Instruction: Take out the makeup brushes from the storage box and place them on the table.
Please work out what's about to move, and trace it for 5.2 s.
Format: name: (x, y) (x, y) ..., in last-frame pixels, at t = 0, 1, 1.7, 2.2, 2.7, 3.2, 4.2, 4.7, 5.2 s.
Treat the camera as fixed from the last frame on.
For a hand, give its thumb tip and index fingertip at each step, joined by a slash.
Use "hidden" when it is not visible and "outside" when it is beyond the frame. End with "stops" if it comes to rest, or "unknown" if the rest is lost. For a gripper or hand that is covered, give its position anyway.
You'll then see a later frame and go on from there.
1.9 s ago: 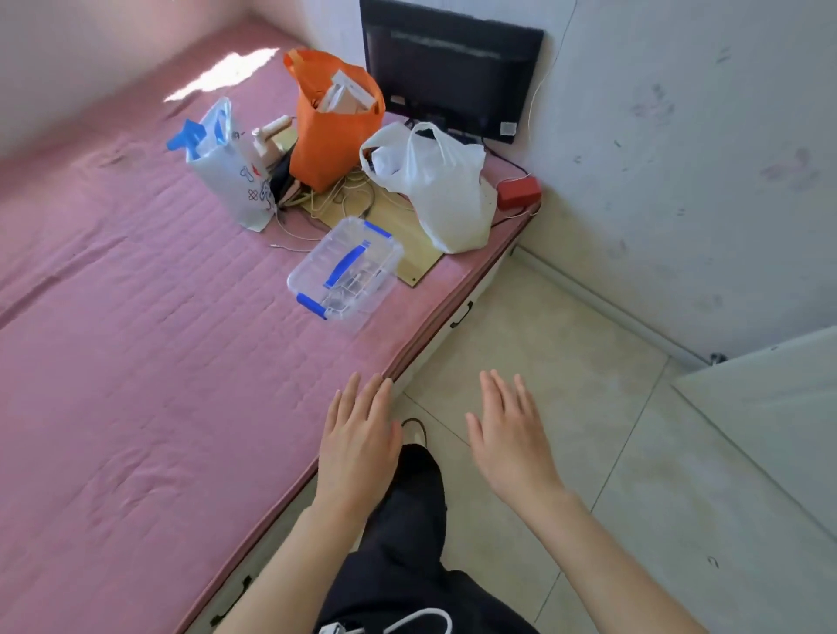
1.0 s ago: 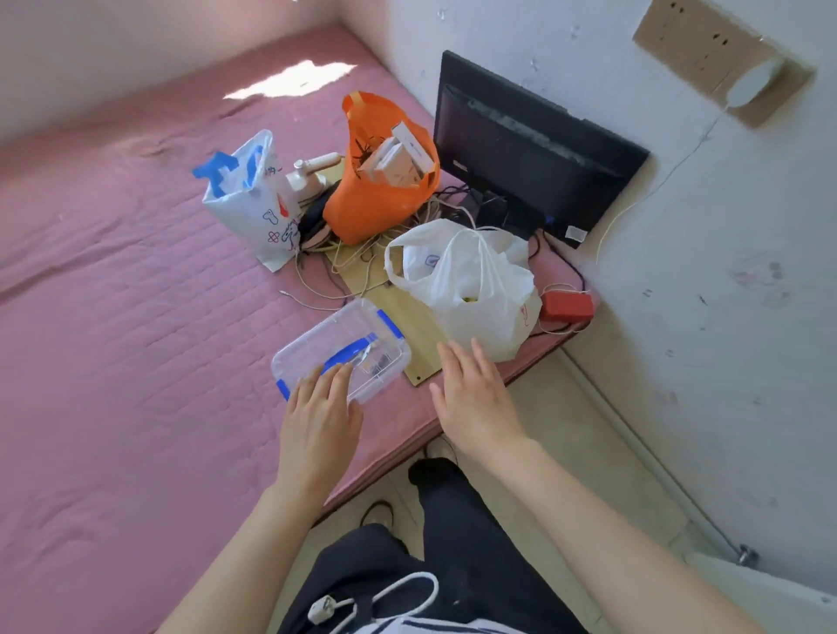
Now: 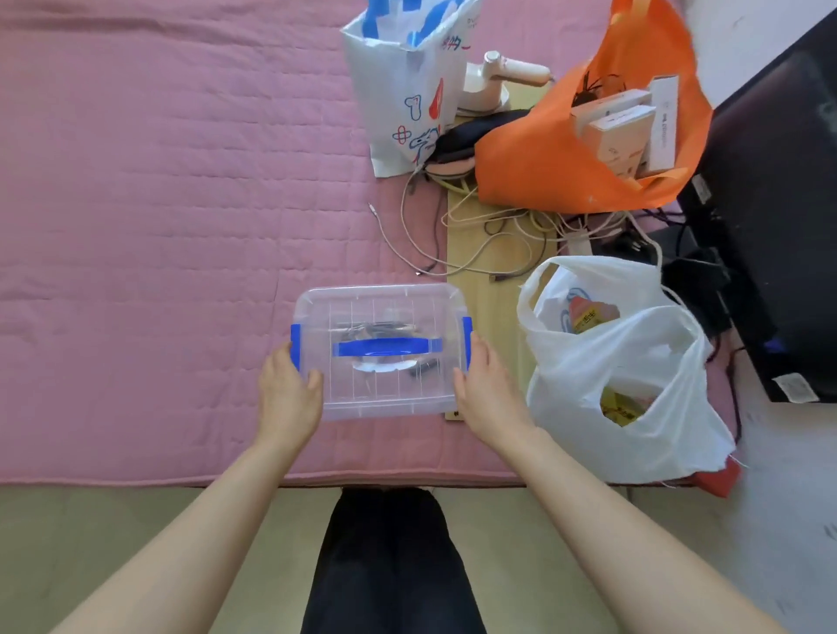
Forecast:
clear box lid with blue handle: (382, 346) (382, 346) (382, 346) (381, 346) (383, 329) (376, 210) (377, 247) stops
left hand: (310, 370)/(291, 345) (294, 342)/(300, 342) (279, 349)/(280, 333) (367, 354)/(369, 333) (368, 333)/(373, 316) (364, 215)/(364, 201) (356, 251)/(365, 241) (348, 246)/(362, 223) (348, 344)/(358, 326)
right hand: (459, 368)/(475, 332) (465, 345)/(472, 323) (473, 337)/(483, 318) (399, 362)/(402, 331) (410, 348)/(405, 320) (399, 229)/(398, 206) (387, 256)/(389, 239) (385, 238)/(400, 216) (395, 348)/(404, 327)

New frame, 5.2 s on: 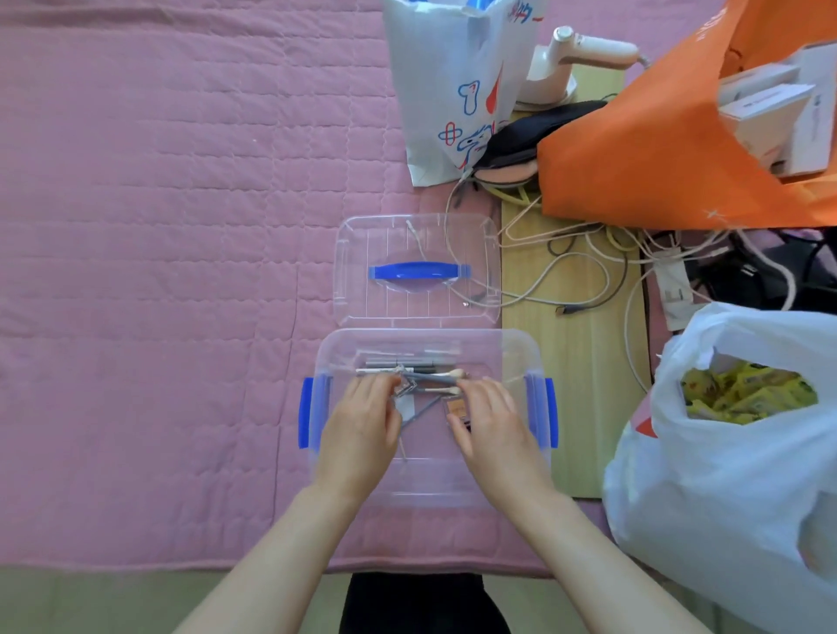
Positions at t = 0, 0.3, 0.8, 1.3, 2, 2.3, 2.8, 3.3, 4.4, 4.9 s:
white makeup pencil with dark cap: (396, 370) (396, 370) (396, 370) (396, 370) (404, 370) (403, 374) (411, 402) (410, 426) (380, 447) outside
slim gray makeup pencil: (403, 362) (403, 362) (403, 362) (403, 362) (403, 362) (403, 362) (404, 364) (418, 380) (458, 418) outside
black lipstick tube: (467, 427) (467, 427) (467, 427) hidden hidden hidden hidden hidden (509, 454) outside
left hand: (386, 409)/(399, 386) (389, 415)/(389, 393) (410, 390)/(396, 371) (391, 394)/(385, 391) (383, 384)/(390, 371) (376, 390)/(387, 373) (386, 414)/(394, 402) (392, 434)/(390, 427) (405, 485)/(407, 476) outside
right hand: (449, 416)/(459, 385) (464, 433)/(464, 412) (481, 426)/(464, 385) (476, 428)/(460, 402) (465, 418)/(452, 386) (454, 423)/(454, 380) (436, 401)/(444, 387) (454, 421)/(451, 397) (459, 471)/(459, 478) unknown

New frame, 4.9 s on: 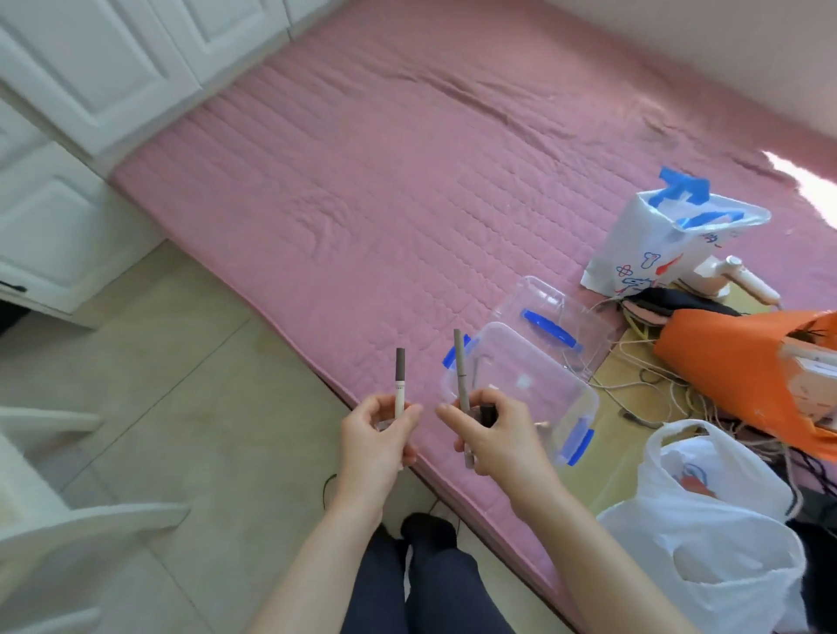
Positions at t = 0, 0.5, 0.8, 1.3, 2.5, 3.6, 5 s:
white makeup pencil with dark cap: (400, 390) (166, 422) (5, 457) outside outside outside outside
slim gray makeup pencil: (462, 386) (193, 395) outside outside outside outside outside
black lipstick tube: (488, 413) (255, 411) hidden hidden outside outside outside
left hand: (419, 404)/(411, 406) (158, 424)/(180, 440) outside/(3, 471) outside outside outside outside
right hand: (437, 403)/(451, 417) (209, 404)/(254, 432) (55, 399)/(68, 441) outside outside outside outside

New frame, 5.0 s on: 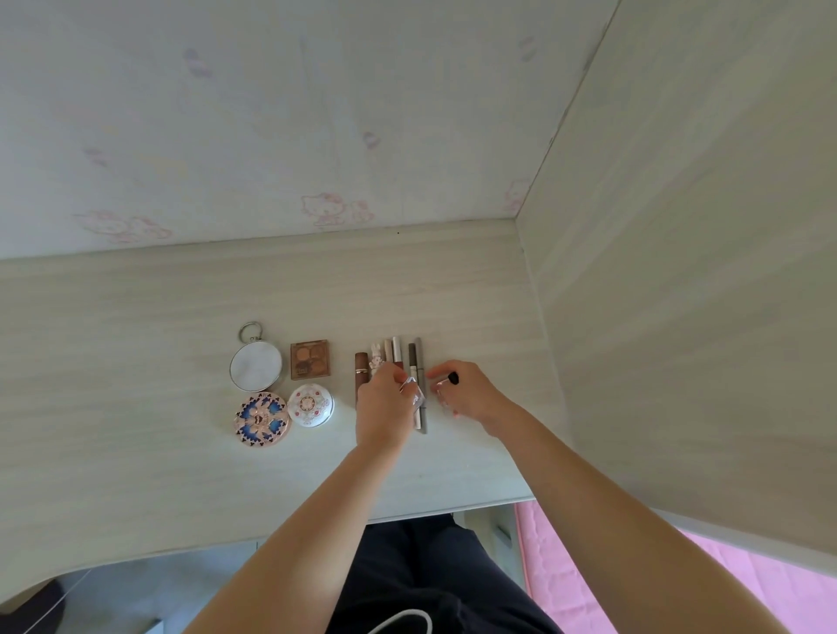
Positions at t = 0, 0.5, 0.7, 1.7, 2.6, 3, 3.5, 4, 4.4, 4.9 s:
white makeup pencil with dark cap: (415, 376) (410, 359) (410, 359) (410, 359) (410, 359) (410, 359) (410, 359) (410, 359) (410, 359) hidden
orange eyeshadow in clear square case: hidden (467, 359) (462, 354) (436, 355) (436, 355) (436, 355) (436, 355) (436, 355) (436, 355) hidden
pink eyeshadow in clear square case: (412, 393) (448, 394) (451, 397) (446, 394) (442, 386) (443, 388) (441, 387) (439, 386) (439, 386) hidden
black lipstick tube: (452, 378) (488, 349) (485, 345) hidden (460, 358) (459, 360) (459, 355) (459, 355) (459, 355) hidden
left hand: (405, 381)/(408, 380) (438, 393)/(454, 386) (440, 395)/(456, 386) (440, 421)/(440, 396) (436, 414)/(439, 386) (432, 419)/(438, 388) (431, 418)/(445, 394) (499, 566)/(543, 536) outside outside
right hand: (446, 386)/(427, 375) (476, 356)/(467, 342) (468, 352)/(461, 339) (458, 352)/(452, 335) (467, 368)/(451, 335) (465, 370)/(454, 332) (486, 422)/(502, 387) (527, 632)/(578, 601) outside outside

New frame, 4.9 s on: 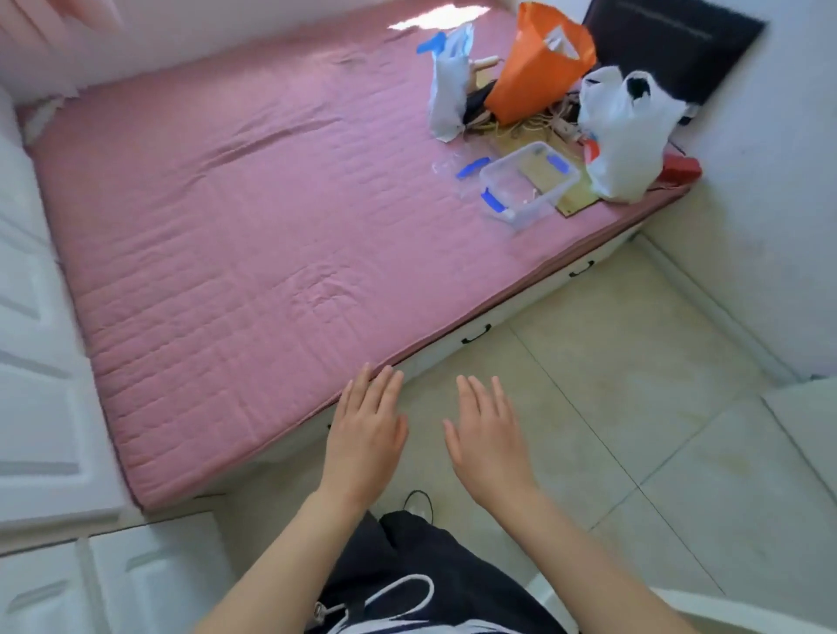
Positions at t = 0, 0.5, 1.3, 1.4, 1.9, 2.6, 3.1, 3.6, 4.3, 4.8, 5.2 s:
makeup brush bunch with round and fine tips: hidden hidden (533, 203) (533, 203) (533, 203) (533, 203) (533, 203) (533, 203) (525, 210) (516, 198) (511, 210)
left hand: (399, 414)/(393, 377) (492, 337)/(502, 307) (585, 217)/(597, 201) (593, 214)/(604, 198) (651, 200)/(649, 191) (601, 149)/(593, 146) (562, 147)/(558, 150) (530, 190)/(527, 196) (522, 205)/(519, 211) (515, 202)/(513, 199) (504, 214)/(504, 212)
right hand: (448, 423)/(466, 380) (602, 366)/(635, 347) (657, 252)/(683, 244) (665, 242)/(689, 233) (720, 197)/(727, 183) (659, 143)/(657, 132) (603, 139)/(598, 132) (554, 177)/(551, 181) (538, 203)/(539, 203) (531, 191)/(531, 205) (529, 203)/(531, 209)

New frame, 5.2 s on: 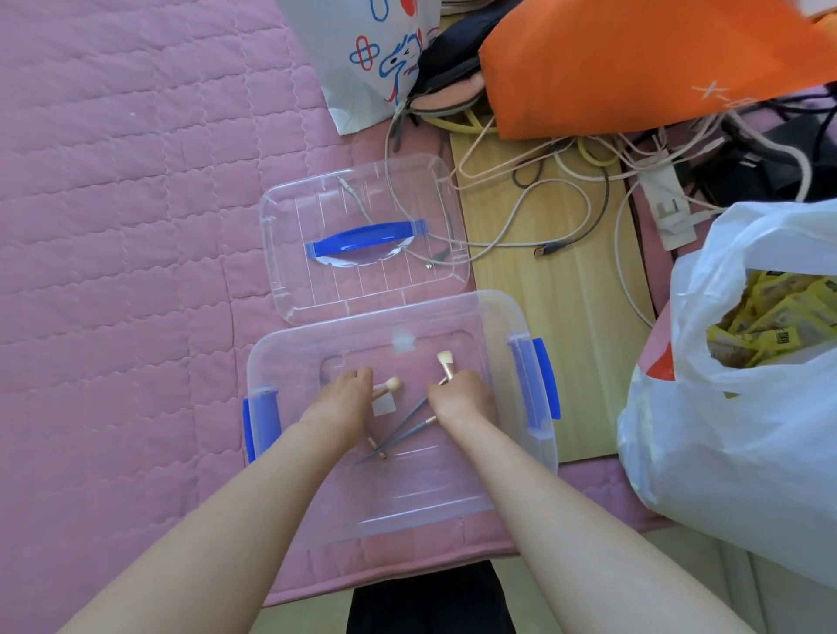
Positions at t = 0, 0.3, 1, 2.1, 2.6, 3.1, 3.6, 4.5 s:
makeup brush bunch with round and fine tips: (378, 391) (382, 391) (385, 390) (349, 392) (228, 577) hidden hidden hidden
makeup brush bunch with flat cream tips: (449, 379) (452, 379) (473, 411) (450, 389) (427, 504) hidden hidden hidden
left hand: (346, 406)/(362, 389) (346, 404)/(363, 393) (348, 398)/(364, 388) (359, 410)/(364, 415) (230, 610)/(279, 612) unknown
right hand: (437, 384)/(444, 387) (439, 384)/(444, 389) (468, 407)/(466, 387) (448, 376)/(429, 380) (420, 564)/(384, 555) unknown

